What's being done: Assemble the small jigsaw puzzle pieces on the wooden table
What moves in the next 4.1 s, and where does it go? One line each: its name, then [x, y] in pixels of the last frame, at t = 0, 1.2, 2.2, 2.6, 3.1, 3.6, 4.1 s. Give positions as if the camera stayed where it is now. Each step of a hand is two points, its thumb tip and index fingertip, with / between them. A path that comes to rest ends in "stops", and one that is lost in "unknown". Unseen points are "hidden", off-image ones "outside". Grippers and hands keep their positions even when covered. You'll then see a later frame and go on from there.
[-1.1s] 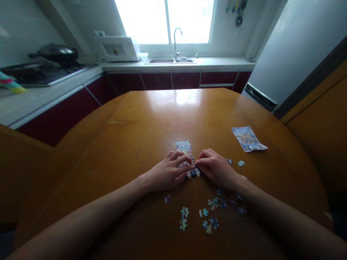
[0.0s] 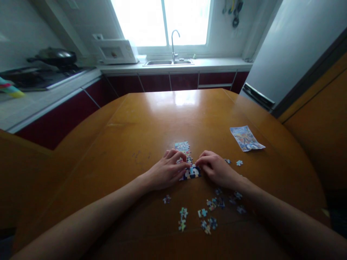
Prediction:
small multicolored jigsaw piece: [228, 161] [228, 161] [228, 161] [226, 160] [220, 155] [194, 159] [194, 162]
left hand: [185, 171]/[191, 168] [186, 172]/[191, 166] [177, 154]/[181, 148] [177, 155]/[182, 149] [179, 156]/[183, 150] [183, 162]/[189, 157] [185, 168]/[193, 163]
right hand: [203, 164]/[197, 168] [203, 164]/[196, 169] [234, 142]/[229, 143] [231, 163]/[229, 163] [223, 156]/[223, 157] [198, 160]/[196, 163] [198, 159]/[195, 163]

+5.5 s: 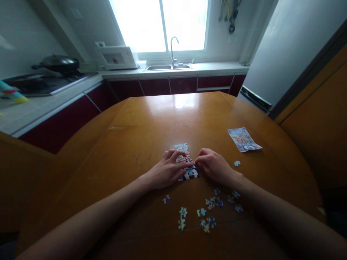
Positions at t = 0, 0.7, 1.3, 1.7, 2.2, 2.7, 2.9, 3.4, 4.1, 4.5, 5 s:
left hand: [185, 171]/[194, 166] [184, 171]/[194, 164] [186, 172]/[194, 165] [183, 164]/[184, 164] [183, 164]/[187, 163] [184, 169]/[192, 165] [183, 167]/[191, 166] [183, 166]/[189, 162] [183, 162]/[189, 156] [182, 162]/[187, 155] [178, 156]/[182, 151]
right hand: [200, 162]/[195, 167] [201, 162]/[197, 167] [201, 160]/[196, 166] [202, 161]/[196, 166] [201, 161]/[195, 166] [201, 162]/[195, 165] [201, 161]/[196, 165] [211, 151]/[205, 152] [207, 156]/[203, 161] [209, 156]/[204, 159] [237, 136]/[230, 135]

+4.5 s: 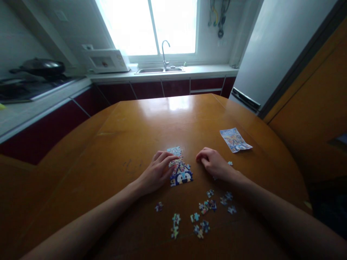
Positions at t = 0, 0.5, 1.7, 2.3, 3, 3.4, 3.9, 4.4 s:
right hand: [202, 159]/[197, 162] [228, 137]/[222, 137] [226, 140]/[219, 141] [226, 141]/[219, 141] [223, 144]/[216, 145] stops

